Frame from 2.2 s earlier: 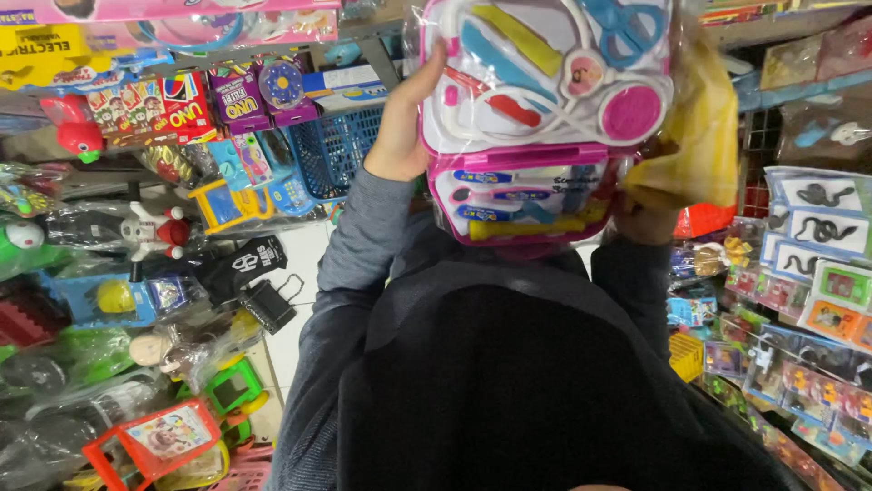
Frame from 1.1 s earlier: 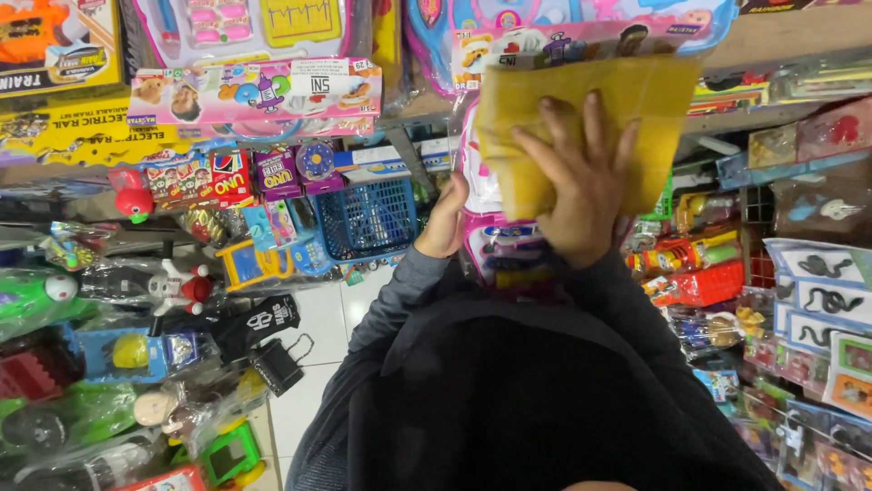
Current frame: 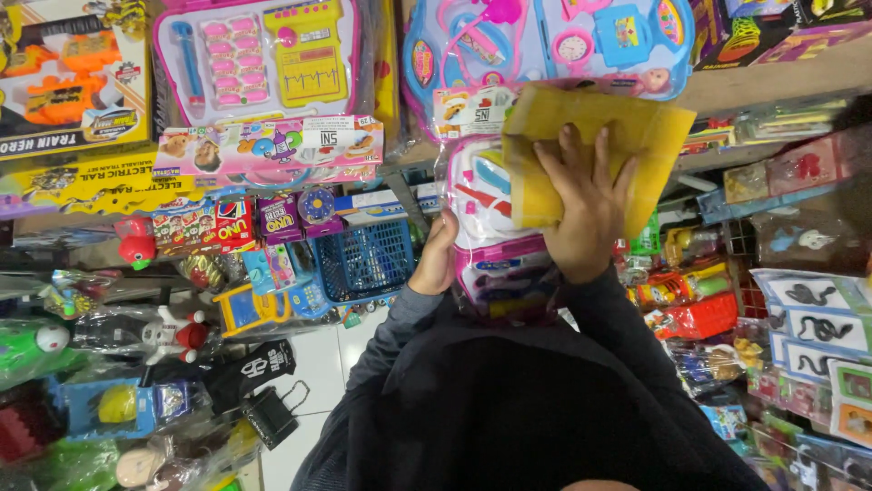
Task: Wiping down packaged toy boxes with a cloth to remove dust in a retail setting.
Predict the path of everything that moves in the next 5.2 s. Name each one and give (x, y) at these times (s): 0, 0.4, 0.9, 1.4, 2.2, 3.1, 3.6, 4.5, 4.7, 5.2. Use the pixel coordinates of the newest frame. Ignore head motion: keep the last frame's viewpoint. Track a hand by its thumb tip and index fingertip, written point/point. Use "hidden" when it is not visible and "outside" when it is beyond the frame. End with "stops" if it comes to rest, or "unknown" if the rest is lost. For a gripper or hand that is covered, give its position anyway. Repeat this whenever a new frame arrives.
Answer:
pink toy doctor kit in plastic wrap: (529, 211) (535, 215) (545, 219) (518, 217) (524, 231) (522, 221) (524, 221) (540, 217) (549, 216) (542, 203)
yellow cloth: (594, 157) (588, 171) (534, 169) (603, 132) (564, 144) (555, 201) (569, 196) (570, 231) (538, 239) (585, 245)
left hand: (446, 212)/(473, 203) (458, 215)/(485, 206) (473, 226)/(491, 222) (438, 221)/(470, 210) (441, 238)/(473, 230) (427, 222)/(463, 206) (426, 225)/(465, 205) (441, 205)/(484, 199) (453, 215)/(487, 209) (428, 184)/(473, 168)
right hand: (525, 210)/(522, 151) (510, 213)/(518, 155) (499, 213)/(480, 164) (529, 177)/(536, 130) (509, 185)/(493, 130) (524, 259)/(486, 209) (515, 252)/(516, 207) (544, 279)/(519, 271) (527, 305)/(498, 300) (556, 304)/(525, 290)

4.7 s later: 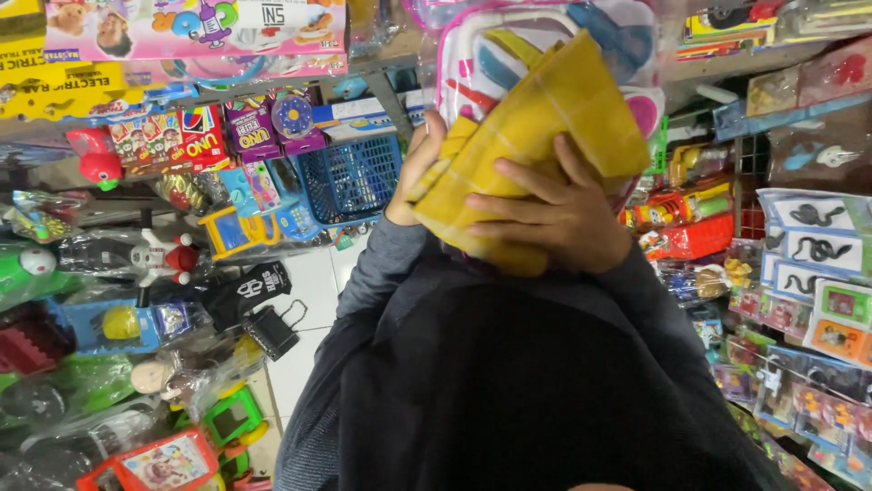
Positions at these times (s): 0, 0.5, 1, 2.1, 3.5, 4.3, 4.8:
pink toy doctor kit in plastic wrap: (545, 125) (535, 107) (536, 100) (525, 90) (539, 73) (549, 94) (536, 118)
yellow cloth: (529, 153) (584, 161) (561, 166) (575, 168) (579, 167) (595, 140) (657, 58)
left hand: (431, 124)/(473, 117) (393, 81)/(452, 59) (368, 64)/(433, 40) (370, 71)/(423, 43) (393, 34)/(445, 13) (399, 84)/(454, 66) (415, 106)/(458, 89)
right hand: (512, 231)/(479, 226) (544, 231)/(509, 215) (531, 245)/(489, 238) (540, 228)/(507, 218) (541, 219)/(514, 211) (532, 219)/(496, 203) (553, 112)/(561, 70)

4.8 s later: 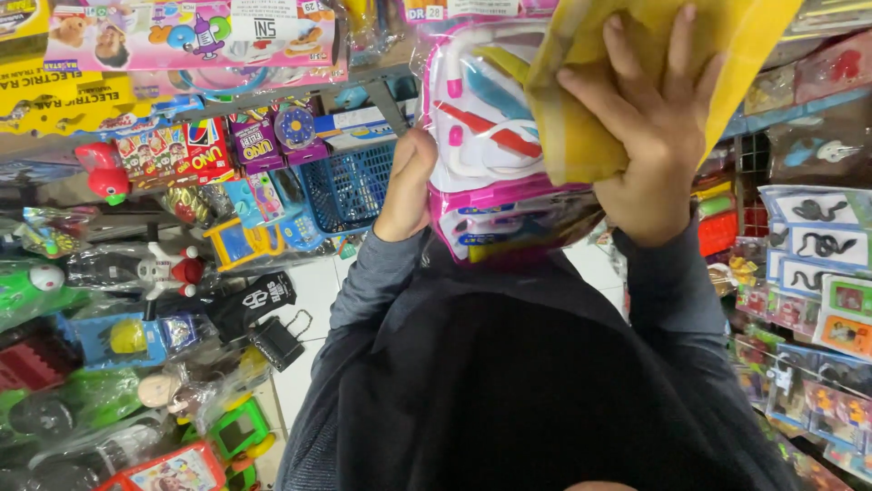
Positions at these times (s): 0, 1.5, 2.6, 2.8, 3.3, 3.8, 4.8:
pink toy doctor kit in plastic wrap: (534, 134) (523, 128) (531, 91) (552, 83) (536, 89) (535, 101) (570, 129)
yellow cloth: (647, 75) (624, 85) (639, 149) (572, 167) (576, 174) (619, 144) (568, 90)
left hand: (417, 126)/(458, 108) (409, 116)/(456, 105) (393, 59)/(446, 37) (412, 56)/(462, 39) (398, 59)/(438, 37) (408, 79)/(456, 61) (470, 122)/(496, 108)
right hand: (550, 128)/(555, 89) (587, 139)/(581, 73) (552, 205)/(543, 187) (510, 215)/(494, 199) (519, 225)/(502, 217) (554, 192)/(563, 154) (530, 117)/(476, 80)

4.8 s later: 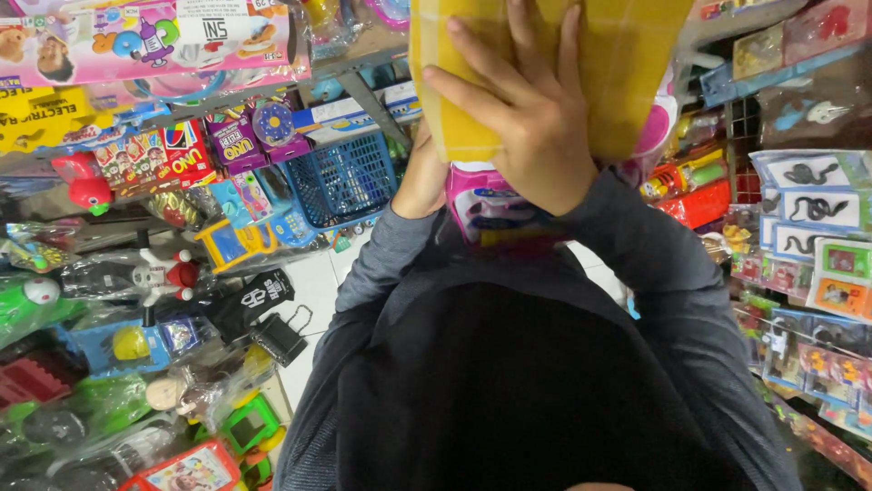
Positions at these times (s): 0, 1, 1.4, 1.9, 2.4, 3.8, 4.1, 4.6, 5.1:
pink toy doctor kit in plastic wrap: (552, 109) (514, 75) (514, 78) (538, 92) (568, 78) (490, 139) (490, 133) (500, 129) (502, 126)
yellow cloth: (542, 68) (632, 111) (649, 103) (642, 180) (648, 164) (566, 75) (596, 60) (534, 63) (490, 89)
left hand: (448, 108)/(476, 91) (373, 52)/(415, 22) (385, 57)/(426, 30) (394, 38)/(436, 25) (517, 172)/(483, 49) (407, 137)/(420, 106) (402, 135)/(411, 98) (402, 126)/(425, 104) (388, 122)/(412, 91)
right hand: (506, 99)/(445, 63) (552, 166)/(551, 141) (588, 141)/(599, 114) (619, 177)/(652, 142) (611, 189)/(632, 166) (496, 147)/(499, 74) (501, 127)/(493, 60) (448, 107)/(433, 43) (428, 151)/(394, 90)

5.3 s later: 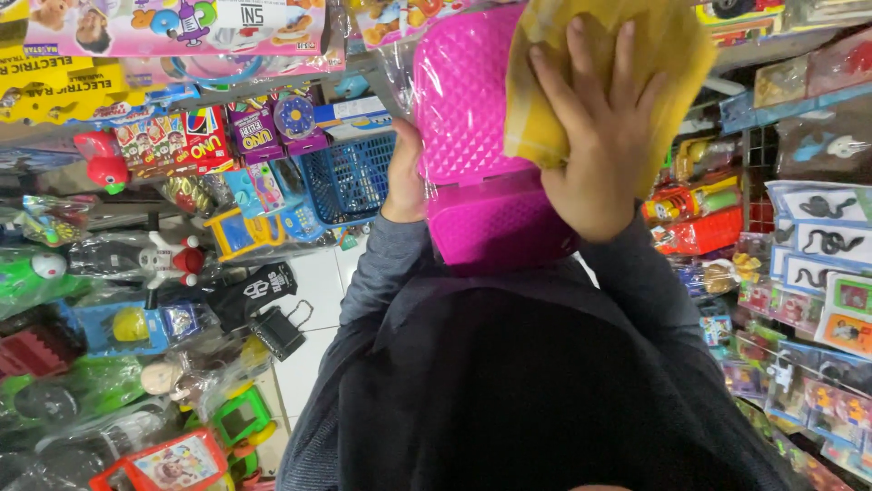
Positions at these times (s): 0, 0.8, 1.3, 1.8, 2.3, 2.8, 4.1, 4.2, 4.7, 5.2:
pink toy doctor kit in plastic wrap: (515, 136) (511, 130) (531, 128) (550, 128) (526, 140) (524, 139) (544, 130) (531, 127) (505, 117) (542, 112)
yellow cloth: (606, 82) (603, 122) (574, 129) (555, 147) (590, 77) (619, 55) (578, 111) (595, 87) (612, 96) (580, 127)
left hand: (396, 116)/(445, 85) (420, 113)/(442, 93) (441, 112)/(458, 91) (450, 118)/(469, 102) (438, 125)/(460, 99) (441, 135)/(458, 97) (456, 126)/(469, 93) (441, 124)/(454, 89) (415, 117)/(435, 90) (443, 112)/(458, 82)
right hand: (522, 137)/(522, 61) (556, 198)/(524, 152) (522, 204)/(504, 155) (537, 230)/(484, 197) (540, 151)/(517, 98) (555, 101)/(542, 47) (505, 174)/(492, 122) (538, 155)/(526, 108) (556, 157)/(568, 101) (498, 199)/(489, 147)

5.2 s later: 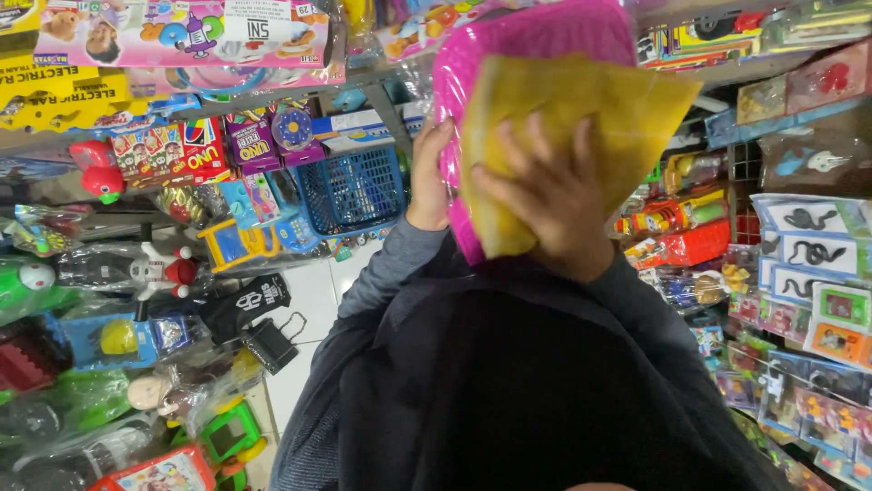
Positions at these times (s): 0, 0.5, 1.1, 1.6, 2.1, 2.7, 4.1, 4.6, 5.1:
pink toy doctor kit in plastic wrap: (535, 130) (527, 146) (517, 145) (522, 135) (501, 130) (540, 148) (522, 134) (526, 129) (549, 106)
yellow cloth: (572, 143) (549, 96) (562, 96) (566, 136) (612, 108) (658, 135) (663, 135) (590, 153) (549, 183)
left hand: (441, 129)/(456, 101) (443, 150)/(463, 119) (434, 149)/(450, 116) (432, 136)/(448, 105) (418, 132)/(436, 101) (466, 180)/(444, 99) (422, 150)/(425, 95) (429, 132)/(441, 88) (432, 106)/(430, 61)
right hand: (495, 211)/(486, 162) (490, 168)/(467, 132) (498, 165)/(487, 117) (509, 211)/(495, 164) (569, 166)/(580, 118) (632, 149)/(658, 109) (596, 181)/(597, 150) (540, 204)/(529, 183) (509, 237)/(486, 221)

